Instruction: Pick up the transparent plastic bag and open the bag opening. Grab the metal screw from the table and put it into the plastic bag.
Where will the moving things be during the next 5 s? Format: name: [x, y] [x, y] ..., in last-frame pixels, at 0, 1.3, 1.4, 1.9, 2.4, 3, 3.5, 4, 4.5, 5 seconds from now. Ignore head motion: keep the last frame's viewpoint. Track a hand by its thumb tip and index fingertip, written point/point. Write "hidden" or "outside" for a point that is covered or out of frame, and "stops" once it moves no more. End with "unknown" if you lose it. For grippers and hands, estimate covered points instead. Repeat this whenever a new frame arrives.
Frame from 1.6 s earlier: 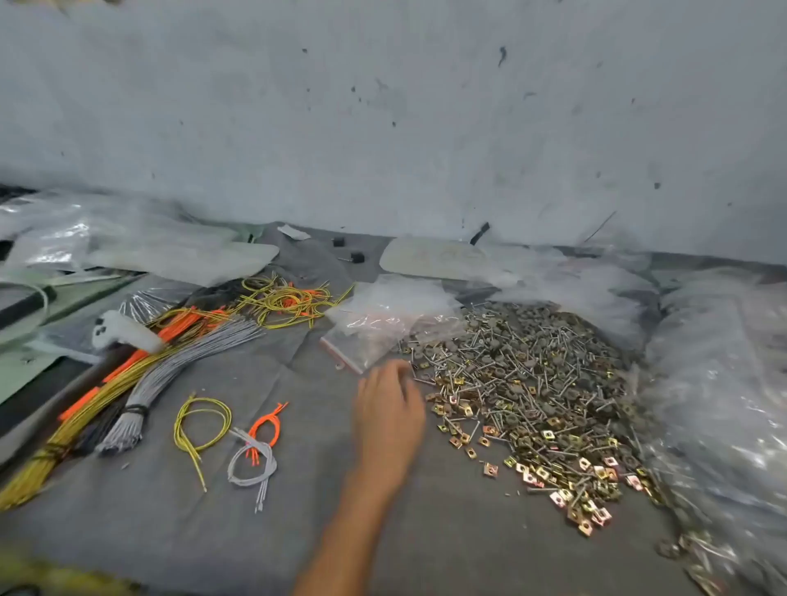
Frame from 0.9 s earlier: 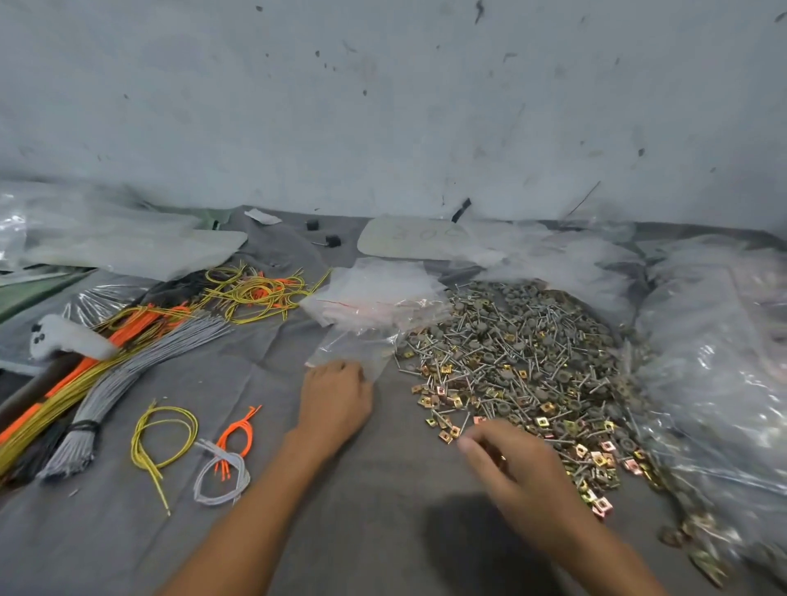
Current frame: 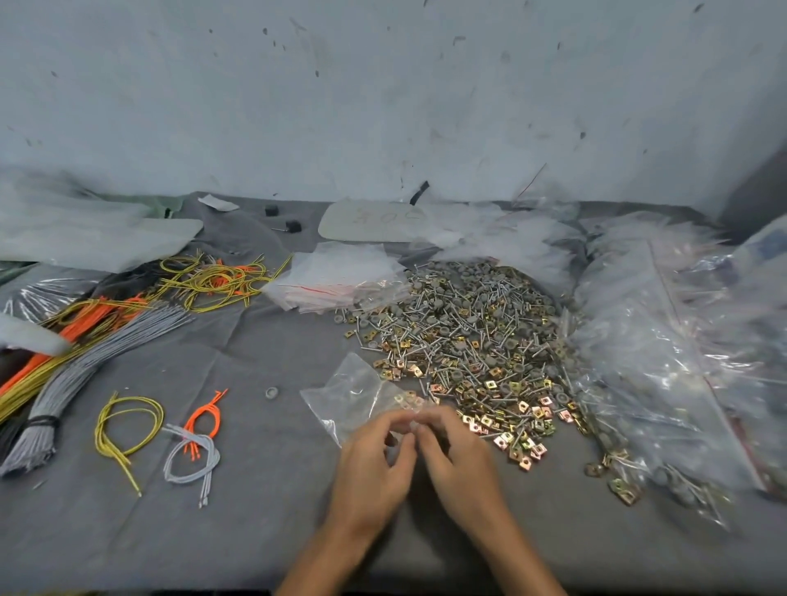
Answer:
transparent zip plastic bag: [357, 402] [350, 394] [354, 392] [340, 396] stops
left hand: [413, 436]/[422, 418] [400, 424]/[412, 384] [395, 431]/[405, 389] [373, 425]/[388, 389] [373, 415]/[387, 383] [378, 416]/[384, 369] [380, 409]/[381, 380] [373, 411]/[376, 382] stops
right hand: [421, 430]/[413, 420] [400, 428]/[393, 399] [400, 428]/[391, 395] [395, 427]/[382, 403] [447, 369]/[444, 371] [453, 369]/[456, 377] [432, 373]/[432, 380] [412, 380]/[406, 375] [461, 375]/[458, 372] [447, 377]/[450, 384]

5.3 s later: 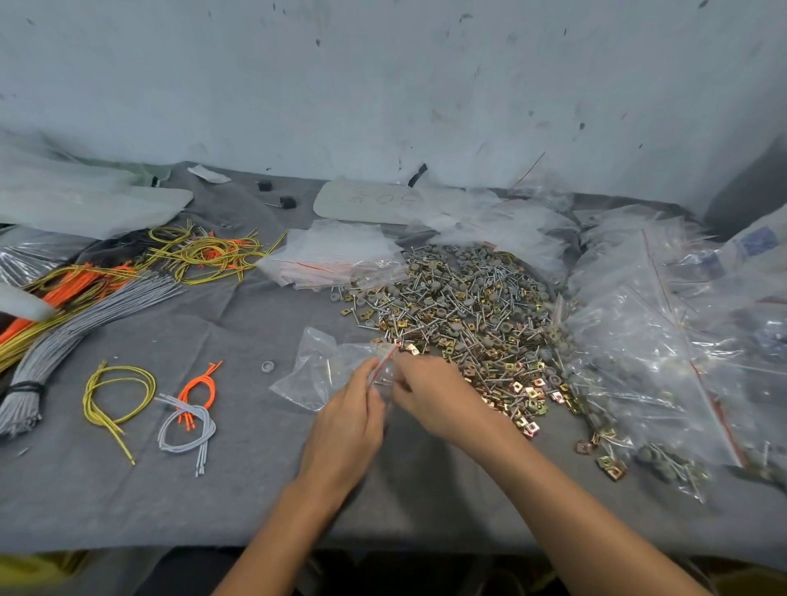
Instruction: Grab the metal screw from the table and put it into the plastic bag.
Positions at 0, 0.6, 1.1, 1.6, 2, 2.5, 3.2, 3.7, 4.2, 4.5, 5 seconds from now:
transparent zip plastic bag: [330, 371] [333, 372] [334, 372] [334, 372] [334, 371] [335, 369] [336, 370] [336, 371] [336, 371] [341, 368] [385, 358]
silver metal screw: hidden hidden hidden [459, 355] [432, 343] [385, 375] hidden hidden hidden hidden hidden
silver metal screw: hidden hidden hidden hidden hidden hidden [469, 348] [434, 379] [416, 377] [392, 368] hidden
left hand: [375, 391]/[378, 358] [372, 389]/[375, 358] [375, 389]/[378, 358] [374, 389]/[378, 357] [376, 390]/[378, 357] [378, 390]/[387, 352] [375, 390]/[379, 358] [376, 389]/[380, 358] [378, 393]/[381, 359] [377, 395]/[381, 360] [422, 380]/[410, 365]
right hand: [391, 382]/[400, 382] [408, 365]/[409, 366] [454, 355]/[467, 357] [459, 355]/[461, 359] [436, 343]/[431, 351] [386, 376]/[383, 375] [473, 350]/[472, 355] [437, 365]/[442, 370] [415, 373]/[422, 378] [399, 364]/[393, 365] [442, 349]/[450, 350]

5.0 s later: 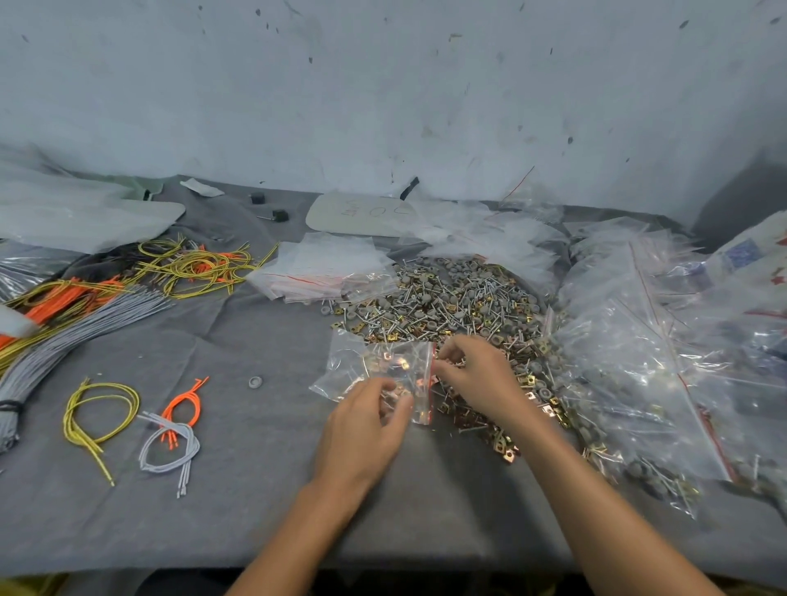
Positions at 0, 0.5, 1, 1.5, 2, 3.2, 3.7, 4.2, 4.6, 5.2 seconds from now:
transparent zip plastic bag: [373, 372] [343, 378] [318, 393] stops
left hand: [409, 395]/[397, 380] [381, 389]/[397, 367] [360, 410]/[366, 380] [357, 410]/[366, 391] [343, 402]/[351, 379] stops
right hand: [431, 363]/[439, 363] [468, 363]/[465, 361] [421, 398]/[426, 402] [370, 414]/[361, 403] [400, 402]/[411, 403] [400, 385]/[406, 392] [404, 399]/[409, 397] [368, 414]/[359, 401] [421, 414]/[426, 411] [413, 399]/[412, 397]

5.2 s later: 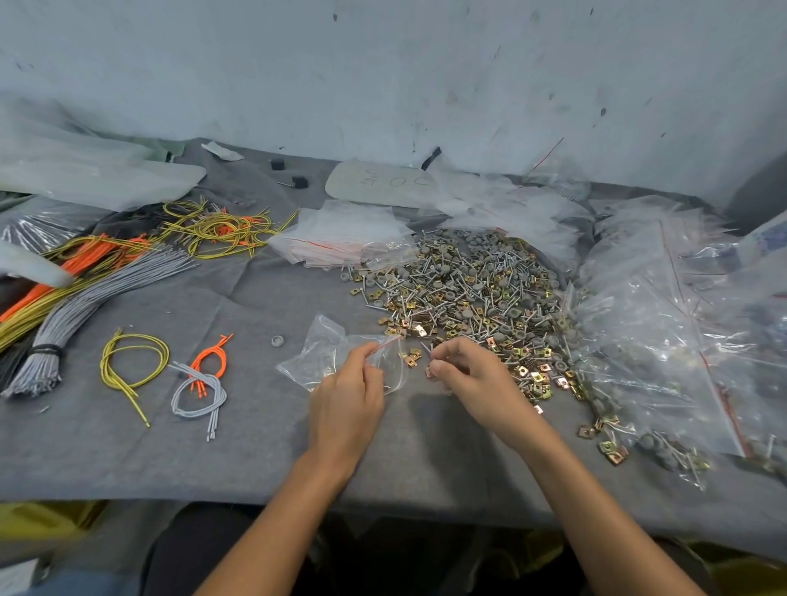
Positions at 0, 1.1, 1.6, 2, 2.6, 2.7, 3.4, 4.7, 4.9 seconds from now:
brass square nut: [429, 372] [386, 380] [386, 381] [386, 380] [386, 384] [386, 383] [388, 385] hidden hidden
right hand: [432, 363]/[431, 361] [466, 377]/[463, 376] [463, 363]/[465, 366] [432, 363]/[430, 374] [446, 364]/[445, 364] [442, 365]/[443, 365] [404, 368]/[406, 374] [424, 266]/[433, 252] [432, 286]/[434, 281]

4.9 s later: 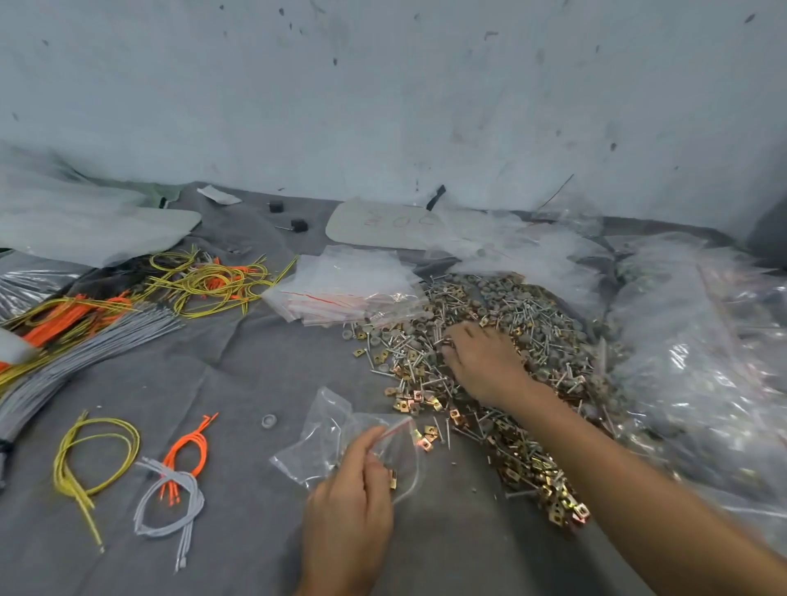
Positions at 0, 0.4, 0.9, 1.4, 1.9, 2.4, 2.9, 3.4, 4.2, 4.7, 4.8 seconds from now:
right hand: [445, 345]/[446, 337] [461, 410]/[451, 376] [490, 420]/[484, 419] [461, 395]/[457, 398] [431, 441]/[437, 449] [420, 438]/[418, 446] [484, 417]/[480, 409] [472, 408]/[465, 410] [470, 400]/[469, 404] [491, 413]/[485, 417] [491, 413]/[487, 420]

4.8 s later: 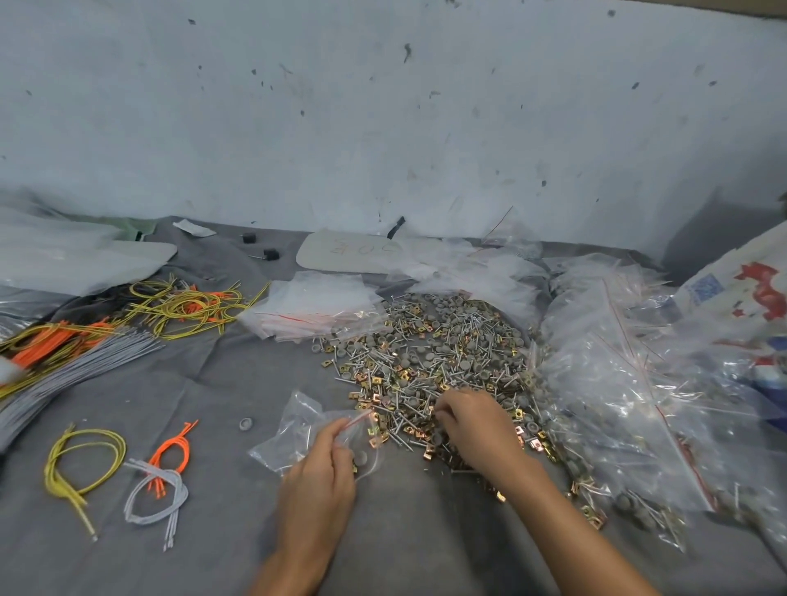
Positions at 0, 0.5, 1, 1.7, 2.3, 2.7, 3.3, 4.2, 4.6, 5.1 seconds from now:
right hand: [440, 405]/[437, 412] [448, 399]/[445, 401] [438, 423]/[436, 419] [359, 442]/[355, 441] [410, 395]/[408, 396] [408, 403]/[408, 405] [415, 429]/[418, 431] [386, 441]/[388, 444] [352, 458]/[360, 453] [448, 387]/[445, 389]

